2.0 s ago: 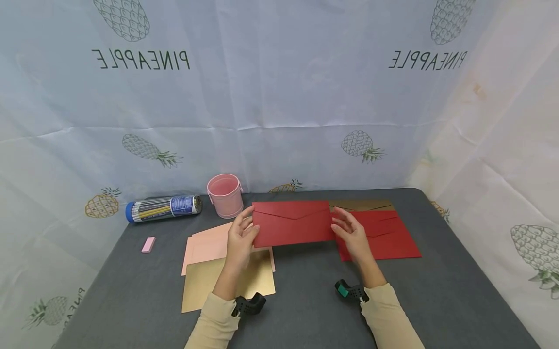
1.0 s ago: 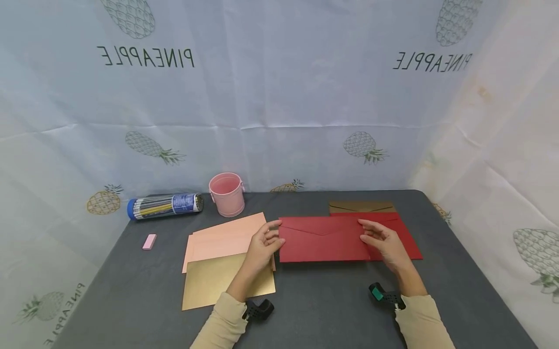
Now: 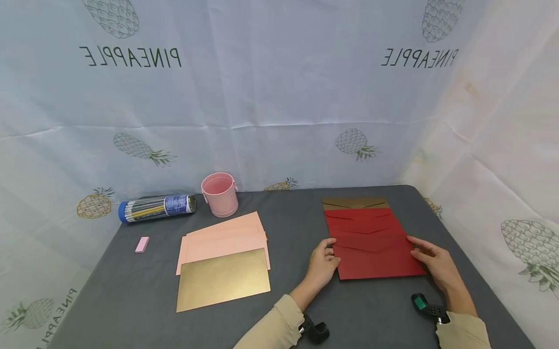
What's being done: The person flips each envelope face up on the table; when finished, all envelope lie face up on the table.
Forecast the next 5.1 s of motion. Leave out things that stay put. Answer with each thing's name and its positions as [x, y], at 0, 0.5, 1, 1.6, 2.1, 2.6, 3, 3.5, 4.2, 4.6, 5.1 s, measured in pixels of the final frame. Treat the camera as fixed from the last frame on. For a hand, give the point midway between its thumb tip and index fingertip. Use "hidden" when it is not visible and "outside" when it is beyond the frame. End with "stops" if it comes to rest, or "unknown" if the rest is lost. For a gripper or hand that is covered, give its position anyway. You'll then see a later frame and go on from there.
gold envelope: [224, 278] [224, 278] [224, 278] [224, 278] [224, 278] [224, 278] [224, 278] [225, 279] [227, 277] [239, 259] [253, 248]
left hand: [340, 252] [337, 252] [337, 253] [337, 253] [302, 254] [225, 257] [188, 268] [178, 275] [180, 271] [193, 253] [207, 241]
right hand: [412, 245] [415, 245] [413, 246] [418, 239] [371, 237] [300, 265] [272, 281] [267, 281] [269, 274] [281, 253] [292, 245]

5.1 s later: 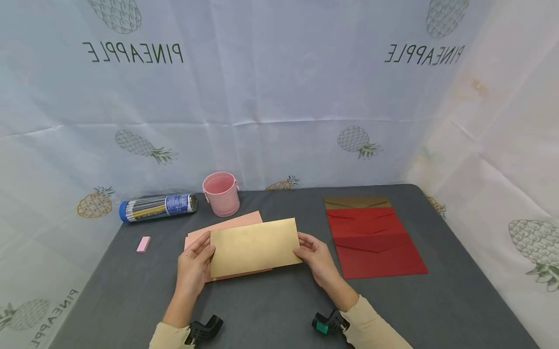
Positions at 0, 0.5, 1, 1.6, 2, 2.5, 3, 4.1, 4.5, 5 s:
gold envelope: [255, 247] [267, 225] [281, 202] [292, 219] [299, 220] [296, 223] [302, 226] [293, 214] [291, 210] [290, 210]
pink envelope: [229, 255] [229, 255] [229, 255] [229, 255] [229, 255] [229, 255] [229, 255] [215, 264] stops
pink envelope: [224, 239] [224, 239] [224, 239] [224, 239] [224, 239] [224, 239] [224, 239] [214, 243] stops
left hand: [208, 240] [231, 225] [292, 221] [273, 217] [265, 215] [258, 218] [264, 221] [259, 211] [257, 207] [255, 208]
right hand: [294, 244] [298, 229] [291, 225] [288, 231] [337, 209] [335, 215] [339, 217] [324, 205] stops

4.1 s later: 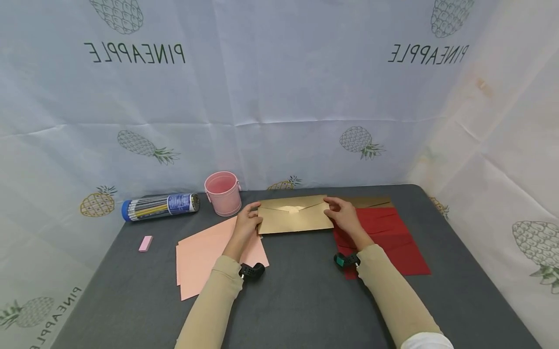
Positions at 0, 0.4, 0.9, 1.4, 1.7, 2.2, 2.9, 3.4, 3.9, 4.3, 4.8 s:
left hand: [260, 211] [259, 207] [257, 208] [249, 209] [219, 228] [181, 249] [173, 259] [170, 260] [172, 259] [176, 260] [177, 258]
right hand: [326, 205] [322, 203] [322, 204] [314, 210] [298, 226] [273, 246] [262, 253] [260, 255] [261, 254] stops

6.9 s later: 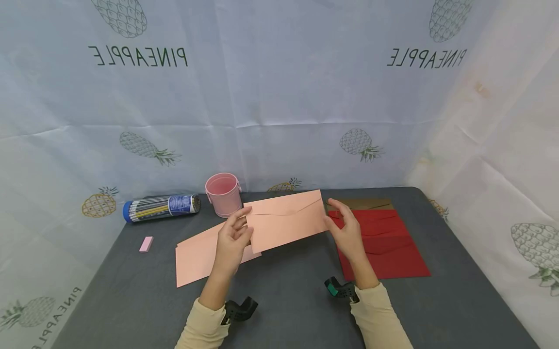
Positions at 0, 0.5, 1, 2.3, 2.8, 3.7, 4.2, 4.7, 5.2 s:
pink envelope: [286, 220] [289, 227] [296, 240] [290, 222] [290, 224] [293, 220] stops
left hand: [251, 218] [250, 224] [259, 238] [259, 222] [257, 222] [177, 250] [168, 256] [165, 259] [171, 254]
right hand: [326, 210] [326, 218] [328, 230] [322, 218] [321, 219] [266, 248] [256, 250] stops

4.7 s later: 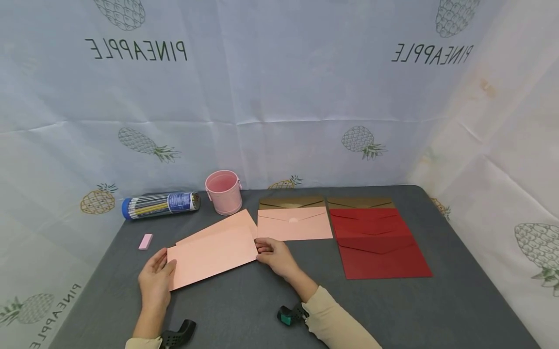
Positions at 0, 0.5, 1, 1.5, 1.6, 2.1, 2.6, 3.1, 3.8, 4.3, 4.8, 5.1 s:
pink envelope: [212, 256] [218, 255] [218, 255] [237, 225] [245, 217] [258, 198] [281, 211] [278, 217] [285, 237] [293, 239] stops
left hand: [165, 257] [171, 252] [172, 252] [198, 225] [219, 218] [275, 210] [255, 212] [242, 214] [250, 229] [258, 233] stops
right hand: [254, 251] [257, 250] [258, 248] [274, 227] [279, 223] [277, 220] [271, 232] [319, 209] [320, 225] [327, 230] stops

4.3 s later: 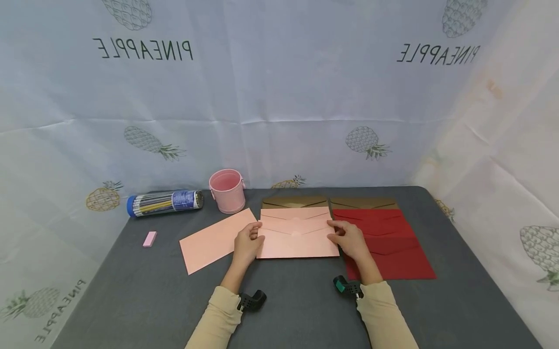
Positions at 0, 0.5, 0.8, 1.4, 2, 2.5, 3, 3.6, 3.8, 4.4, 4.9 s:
pink envelope: [219, 239] [219, 239] [219, 239] [219, 239] [219, 239] [216, 242] [212, 240] [214, 234] [224, 232] [244, 231] [247, 211]
left hand: [261, 232] [260, 234] [260, 236] [246, 229] [169, 238] [170, 242] [167, 240] [171, 234] [183, 231] [202, 224] [239, 214]
right hand: [330, 230] [329, 229] [331, 231] [322, 227] [274, 231] [251, 225] [249, 222] [252, 217] [264, 218] [284, 222] [279, 212]

